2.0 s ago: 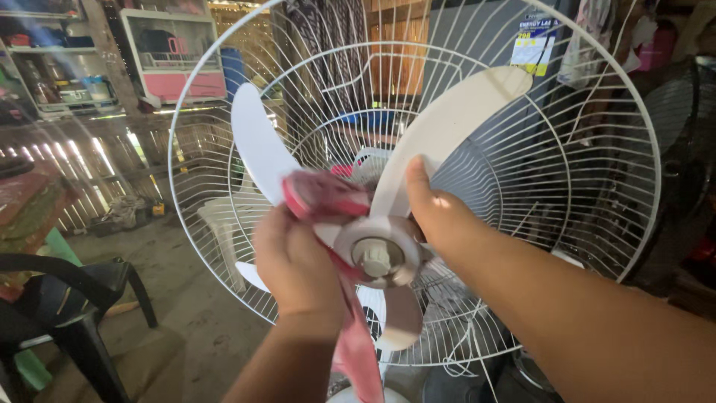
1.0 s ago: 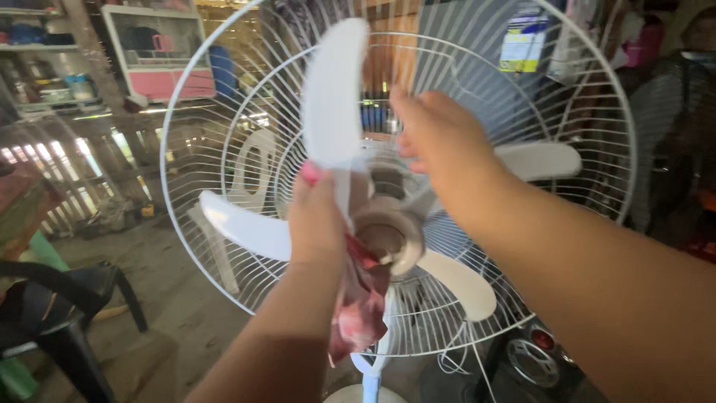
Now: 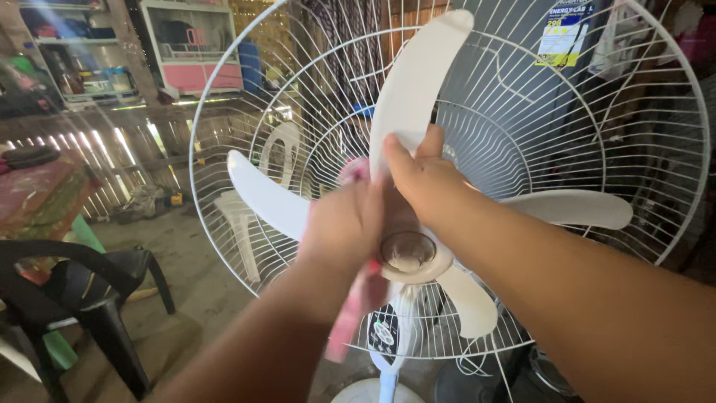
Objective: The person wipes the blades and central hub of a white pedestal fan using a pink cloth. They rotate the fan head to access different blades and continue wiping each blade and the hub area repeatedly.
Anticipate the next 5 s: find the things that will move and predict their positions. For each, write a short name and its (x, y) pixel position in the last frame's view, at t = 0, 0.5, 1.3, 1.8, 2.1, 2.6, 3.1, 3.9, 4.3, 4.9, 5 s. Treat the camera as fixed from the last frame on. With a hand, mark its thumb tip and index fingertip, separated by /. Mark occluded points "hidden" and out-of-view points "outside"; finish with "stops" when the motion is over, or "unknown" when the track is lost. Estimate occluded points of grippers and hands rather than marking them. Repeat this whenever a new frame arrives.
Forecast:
pink cloth: (360, 285) (319, 282) (357, 296) (241, 231) (353, 269) (361, 294) (218, 114) (365, 268) (375, 207) (385, 231) (379, 196)
white five-blade fan rotor: (409, 251) (416, 251) (428, 254) (421, 249) (417, 242) (416, 252) (414, 245) (420, 249) (423, 251) (417, 255) (418, 257)
left hand: (387, 199)/(378, 191) (370, 228)/(371, 223) (358, 257)/(378, 241) (210, 171)/(222, 159) (263, 179)/(284, 176) (316, 203)/(356, 184) (248, 117)/(246, 109) (371, 120)/(431, 166) (334, 49)/(417, 74) (363, 98)/(388, 119) (373, 44)/(406, 62)
right hand: (393, 146)/(406, 156) (399, 138)/(422, 134) (372, 162)/(410, 140) (415, 137)/(422, 131) (444, 135)/(424, 151) (460, 138)/(452, 145) (452, 136)/(435, 137) (411, 142)/(432, 140) (410, 142)/(440, 146) (409, 145)/(434, 153) (404, 158)/(428, 153)

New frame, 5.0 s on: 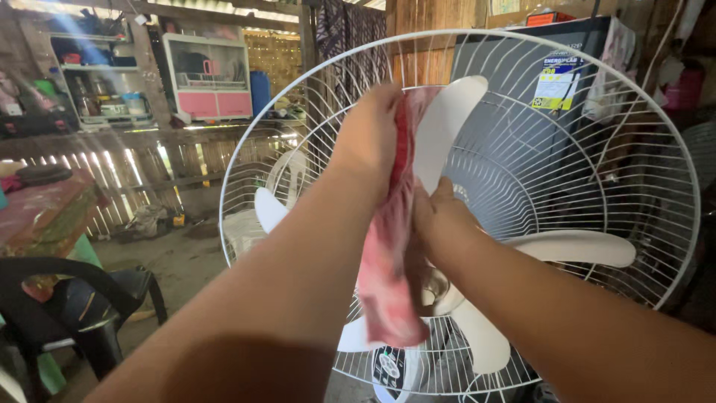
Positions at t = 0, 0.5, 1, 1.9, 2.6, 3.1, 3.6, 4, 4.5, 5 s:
pink cloth: (394, 224) (425, 343) (371, 259) (399, 246) (375, 327) (383, 261) (451, 359) (384, 248) (353, 234) (611, 202)
white five-blade fan rotor: (427, 283) (431, 280) (421, 278) (426, 265) (408, 263) (411, 259) (415, 260) (418, 260) (412, 261) (429, 240)
left hand: (394, 90)/(422, 105) (404, 201)/(400, 196) (420, 294)/(409, 265) (418, 260)/(403, 242) (411, 271)/(399, 263) (410, 255)/(407, 258) (377, 233)/(384, 230) (436, 239)/(416, 228) (460, 177)/(447, 191) (684, 126)/(671, 151)
right hand: (416, 189)/(437, 185) (417, 178)/(438, 184) (411, 186)/(436, 179) (436, 218)/(420, 242) (422, 213)/(424, 242) (426, 210)/(422, 232) (438, 211)/(418, 241) (442, 217)/(426, 238) (437, 238)/(428, 255) (418, 250)/(409, 278)

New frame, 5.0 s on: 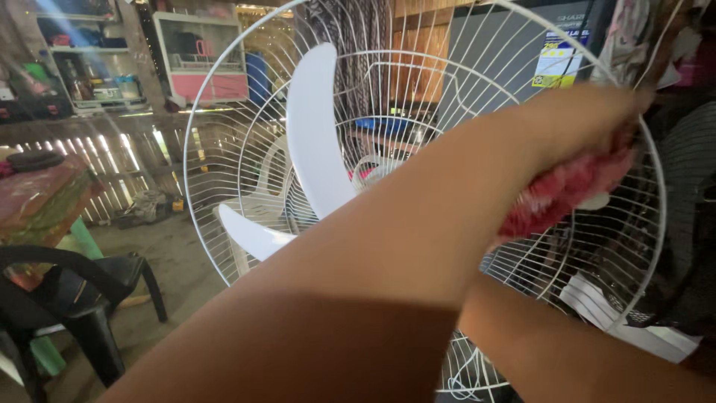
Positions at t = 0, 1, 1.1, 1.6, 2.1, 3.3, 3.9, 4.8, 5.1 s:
pink cloth: (565, 188) (335, 233) (333, 249) (355, 307) (307, 309) (338, 239) (333, 322) (346, 331) (342, 323)
white five-blade fan rotor: (380, 229) (376, 255) (376, 261) (366, 260) (377, 253) (363, 254) (362, 240) (374, 240) (383, 236)
left hand: (637, 105)/(628, 133) (206, 135)/(240, 138) (208, 134)/(224, 141) (301, 245)/(303, 246) (359, 204)/(329, 189) (339, 236)/(309, 225) (319, 259)/(318, 238) (325, 270)/(332, 278) (332, 253)/(336, 252)
right hand: (365, 240)/(361, 268) (407, 222)/(409, 263) (402, 223)/(408, 258) (387, 219)/(391, 230) (410, 212)/(410, 248) (395, 213)/(392, 259) (402, 210)/(384, 227) (418, 203)/(393, 251) (426, 201)/(397, 243)

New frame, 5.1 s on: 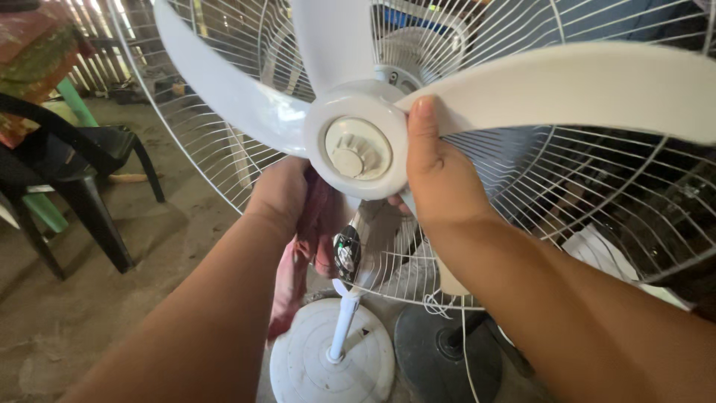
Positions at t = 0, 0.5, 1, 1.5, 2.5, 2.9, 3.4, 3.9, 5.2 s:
pink cloth: (308, 241) (282, 290) (317, 304) (340, 257) (445, 319) (416, 315) (380, 274) (366, 226) (358, 181)
white five-blade fan rotor: (358, 146) (353, 155) (362, 158) (353, 155) (342, 156) (335, 159) (359, 151) (361, 138) (342, 160)
left hand: (306, 162)/(312, 163) (313, 215)/(321, 219) (329, 212)/(329, 240) (319, 178)/(334, 191) (399, 231)/(438, 252) (383, 225)/(405, 239) (320, 232)/(347, 230) (311, 203)/(341, 183) (334, 171)/(343, 135)
right hand: (423, 103)/(377, 159) (412, 101)/(379, 171) (421, 106)/(393, 173) (407, 98)/(376, 167) (408, 111)/(371, 158) (408, 123)/(374, 161) (442, 116)/(380, 153) (447, 113)/(391, 133) (394, 106)/(349, 162)

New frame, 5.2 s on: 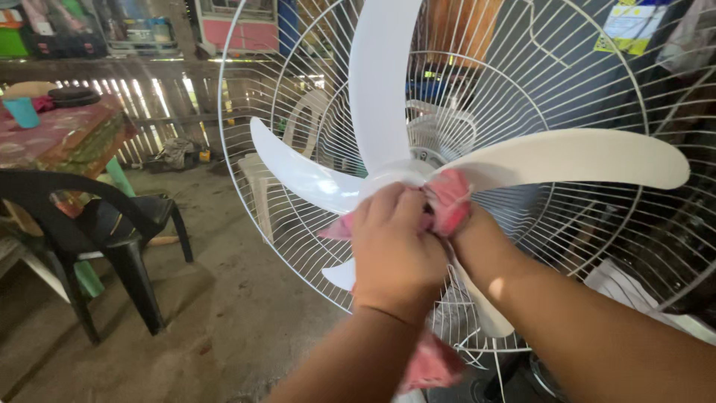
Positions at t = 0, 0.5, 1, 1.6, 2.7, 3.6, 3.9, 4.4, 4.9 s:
pink cloth: (436, 224) (410, 205) (399, 211) (404, 179) (381, 218) (386, 230) (396, 226) (443, 237) (422, 172)
left hand: (419, 218)/(423, 193) (409, 211)/(412, 196) (409, 214)/(410, 205) (415, 191)/(419, 180) (396, 239)/(384, 210) (380, 223)/(378, 205) (403, 233)/(383, 203) (436, 243)/(443, 232) (444, 193)/(409, 148)
right hand: (443, 166)/(407, 211) (445, 183)/(422, 222) (451, 181)/(433, 233) (450, 184)/(424, 220) (456, 186)/(421, 216) (450, 187)/(421, 216) (456, 182)/(418, 222) (456, 173)/(406, 203) (456, 179)/(412, 197)

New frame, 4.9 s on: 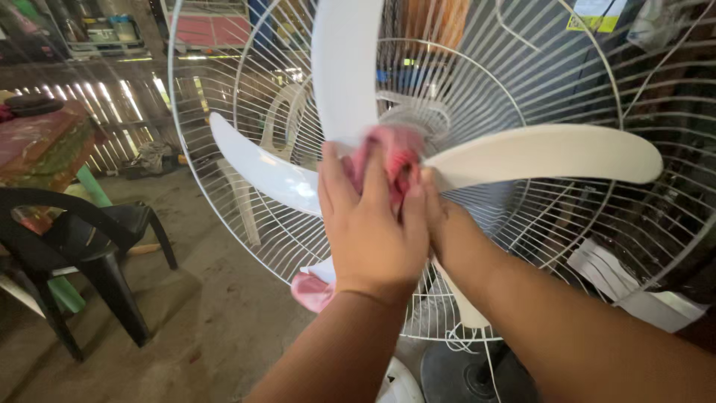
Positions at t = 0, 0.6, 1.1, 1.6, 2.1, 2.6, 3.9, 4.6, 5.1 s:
pink cloth: (386, 168) (410, 160) (390, 246) (404, 230) (405, 239) (371, 247) (241, 195) (258, 175) (235, 146)
white five-blade fan rotor: (377, 201) (374, 207) (385, 200) (382, 209) (386, 207) (373, 211) (374, 204) (355, 175) (355, 175)
left hand: (411, 189)/(372, 143) (404, 179)/(408, 141) (436, 185)/(430, 168) (425, 173)/(418, 153) (439, 105)/(430, 111) (402, 135)/(398, 139) (99, 55)/(142, 52) (211, 6)/(209, 28) outside/(279, 31)
right hand: (427, 172)/(386, 192) (400, 196)/(396, 230) (415, 201)/(406, 220) (418, 189)/(405, 220) (390, 168)/(403, 159) (400, 175)/(413, 221) (348, 94)/(345, 134) (261, 83)/(237, 82) (287, 60)/(283, 63)

